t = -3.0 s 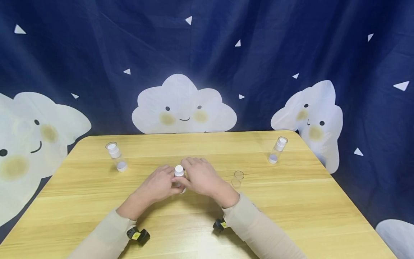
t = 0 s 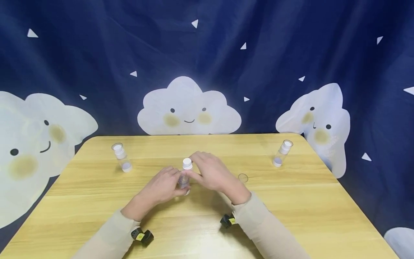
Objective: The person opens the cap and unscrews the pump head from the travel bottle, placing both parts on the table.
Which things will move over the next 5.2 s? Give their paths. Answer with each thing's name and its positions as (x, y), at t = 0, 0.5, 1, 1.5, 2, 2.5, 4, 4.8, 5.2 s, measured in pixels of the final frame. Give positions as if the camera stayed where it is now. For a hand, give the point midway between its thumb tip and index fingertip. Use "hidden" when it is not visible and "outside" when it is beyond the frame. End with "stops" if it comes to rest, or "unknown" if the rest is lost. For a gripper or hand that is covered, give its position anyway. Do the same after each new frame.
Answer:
white pump head: (188, 164) (196, 164) (202, 171) (205, 177) (206, 183) (206, 182) (208, 181) (210, 184) (210, 184)
left hand: (185, 186) (184, 184) (184, 184) (183, 184) (183, 183) (183, 183) (183, 185) (171, 178) (157, 178)
right hand: (185, 169) (195, 170) (202, 174) (205, 181) (206, 186) (206, 186) (208, 186) (207, 180) (204, 177)

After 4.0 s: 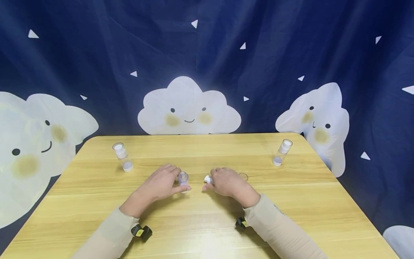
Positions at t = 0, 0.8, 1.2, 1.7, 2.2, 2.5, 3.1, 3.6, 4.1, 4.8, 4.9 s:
clear travel bottle body: (125, 163) (125, 163) (125, 163) (125, 163) (125, 163) (125, 163) (125, 163) (125, 164) (125, 168) (124, 172) (124, 173)
clear plastic cap: (119, 148) (119, 148) (119, 148) (119, 148) (119, 148) (119, 148) (119, 149) (119, 149) (118, 152) (118, 158) (118, 159)
white pump head: (120, 151) (120, 151) (120, 151) (120, 151) (120, 151) (120, 151) (120, 152) (120, 152) (119, 155) (118, 160) (119, 161)
left hand: (183, 184) (172, 178) (158, 177) (139, 178) (124, 174) (120, 166) (124, 161) (123, 161) (124, 164) (125, 172) (125, 173)
right hand: (208, 186) (207, 179) (204, 176) (198, 174) (194, 169) (191, 167) (179, 162) (157, 164) (142, 171) (133, 177) (131, 177)

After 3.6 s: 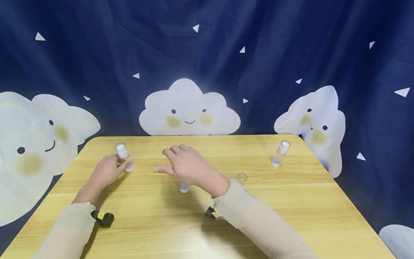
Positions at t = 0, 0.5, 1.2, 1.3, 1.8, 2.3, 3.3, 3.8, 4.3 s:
clear travel bottle body: (127, 163) (126, 167) (126, 171) (126, 172) (126, 179) (130, 187) (137, 197) (142, 201) (147, 204)
clear plastic cap: (121, 148) (120, 152) (120, 157) (120, 158) (120, 165) (124, 172) (132, 181) (137, 185) (144, 187)
white pump head: (122, 151) (121, 154) (121, 159) (121, 160) (122, 167) (125, 173) (132, 182) (137, 186) (144, 188)
left hand: (125, 161) (126, 164) (126, 171) (126, 172) (127, 180) (131, 187) (139, 193) (145, 197) (146, 202)
right hand: (159, 163) (144, 170) (135, 176) (133, 176) (126, 176) (123, 179) (132, 188) (137, 192) (144, 194)

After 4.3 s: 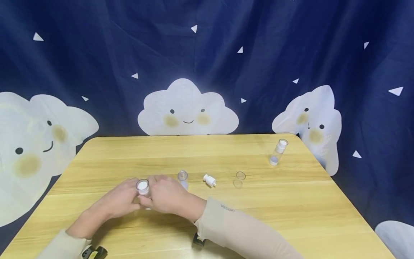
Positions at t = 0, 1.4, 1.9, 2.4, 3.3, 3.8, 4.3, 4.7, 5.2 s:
clear travel bottle body: (147, 203) (172, 203) (178, 202) stops
clear plastic cap: (143, 186) (170, 188) (177, 187) (175, 187) (175, 187) (174, 187) (175, 186) (174, 171) (188, 170)
white pump head: (143, 187) (170, 189) (177, 188) stops
left hand: (145, 202) (170, 200) (175, 197) (178, 200) (179, 197) (179, 200) stops
right hand: (143, 193) (170, 193) (174, 185) (171, 187) (172, 190) (172, 193) (174, 191) (174, 179) (186, 177)

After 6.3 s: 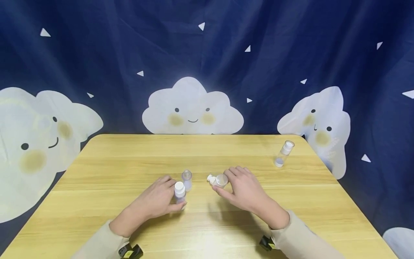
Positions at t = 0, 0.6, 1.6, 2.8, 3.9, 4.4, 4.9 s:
clear plastic cap: (221, 181) (234, 190) (248, 194) stops
right hand: (218, 186) (232, 195) (248, 201) (244, 189) (200, 187) (186, 190) (180, 193)

